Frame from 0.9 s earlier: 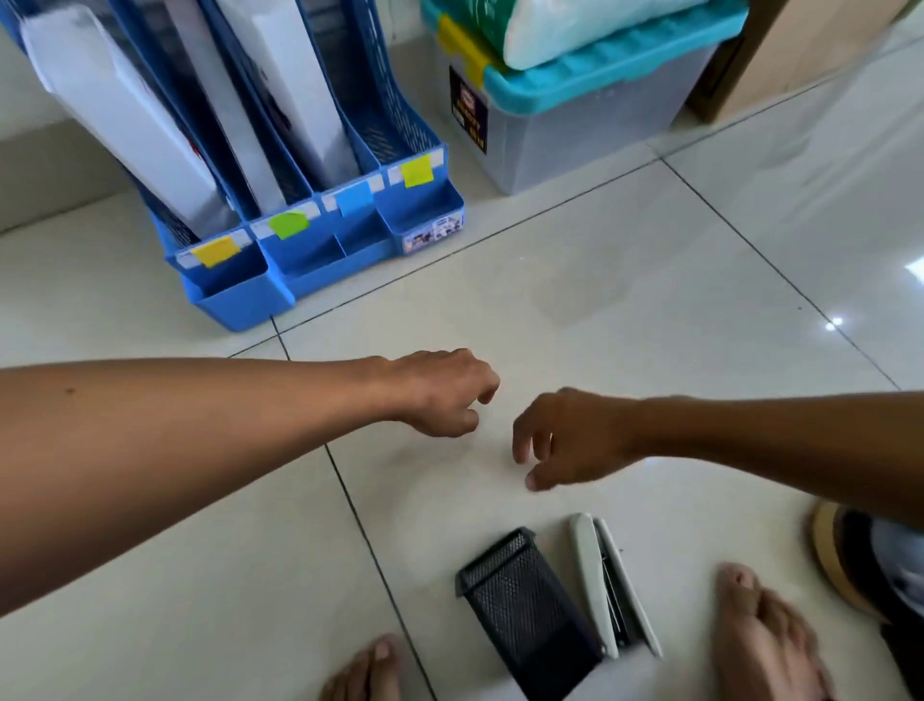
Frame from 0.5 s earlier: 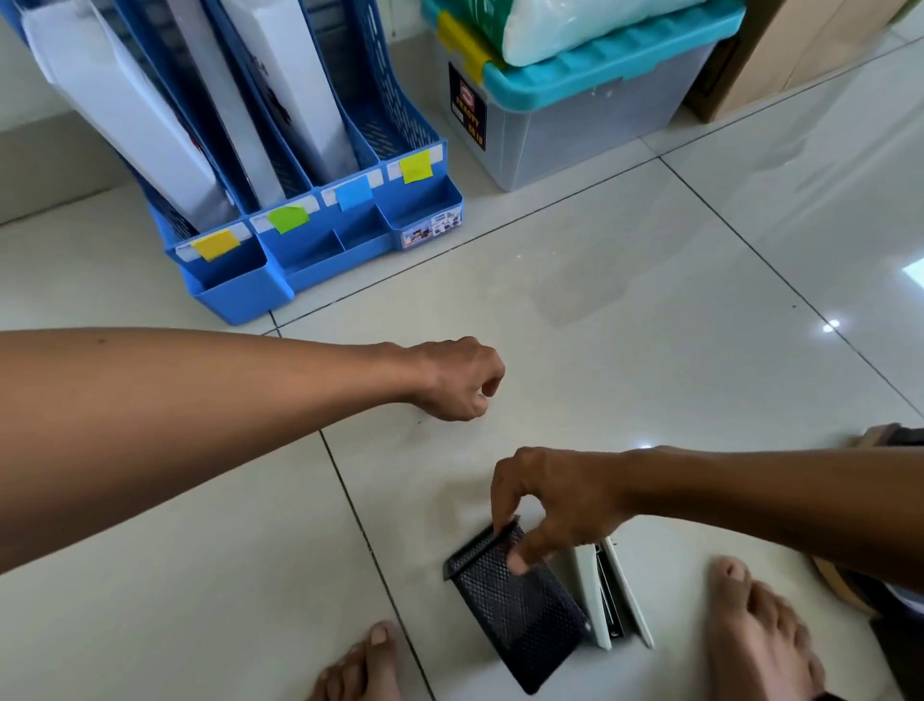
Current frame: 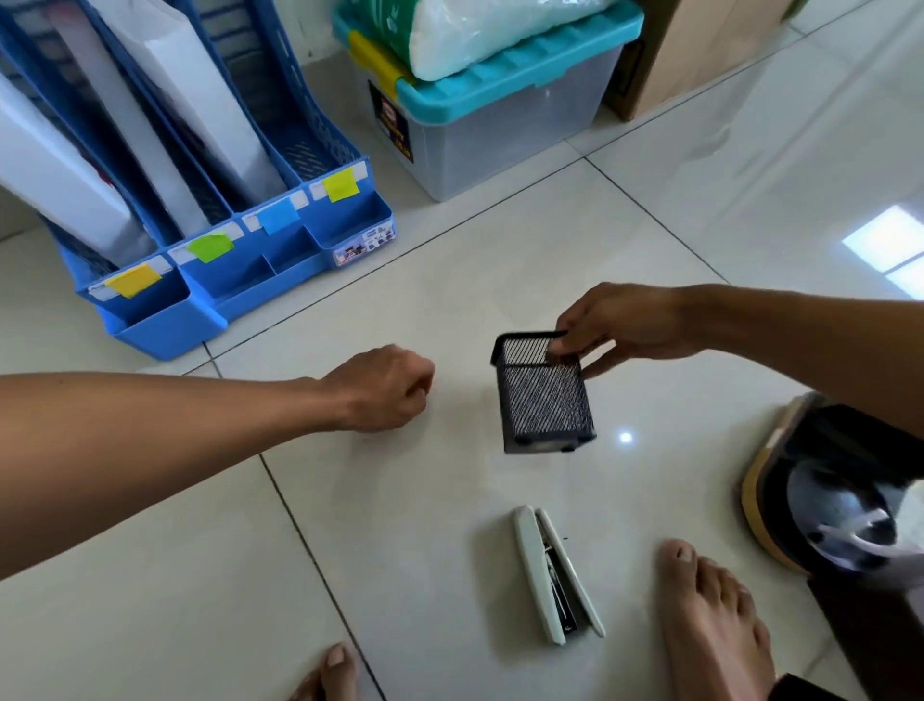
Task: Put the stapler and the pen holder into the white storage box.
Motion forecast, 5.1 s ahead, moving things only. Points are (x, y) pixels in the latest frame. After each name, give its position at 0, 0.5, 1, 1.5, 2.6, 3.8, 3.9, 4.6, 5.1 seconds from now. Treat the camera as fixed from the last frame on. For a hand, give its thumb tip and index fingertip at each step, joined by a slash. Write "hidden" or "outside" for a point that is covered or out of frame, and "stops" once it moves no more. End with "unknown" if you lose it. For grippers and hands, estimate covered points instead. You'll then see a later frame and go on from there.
black mesh pen holder: (543, 392) (587, 343) (591, 226) outside outside outside outside stops
white stapler: (556, 574) (565, 592) (516, 316) outside outside outside outside outside outside
left hand: (416, 388)/(414, 399) (532, 561)/(576, 560) (503, 344)/(515, 298) outside outside outside outside outside outside
right hand: (549, 357)/(552, 361) (613, 316)/(617, 318) (597, 194)/(595, 202) outside outside outside outside outside outside

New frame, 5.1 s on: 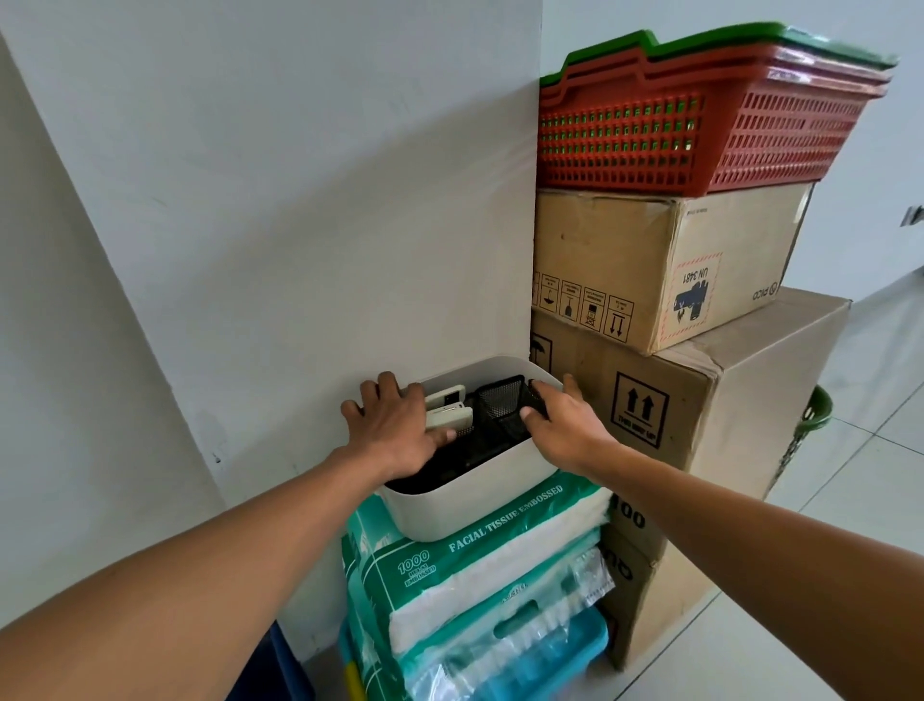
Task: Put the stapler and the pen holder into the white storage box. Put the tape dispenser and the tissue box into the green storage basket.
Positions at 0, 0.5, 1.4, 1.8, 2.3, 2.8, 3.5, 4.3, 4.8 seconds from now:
white stapler: (442, 413) (373, 456) hidden hidden hidden hidden hidden hidden hidden
left hand: (454, 425)/(419, 395) (482, 451)/(479, 431) outside outside outside outside outside unknown
right hand: (523, 405)/(532, 376) (558, 476)/(574, 422) outside unknown

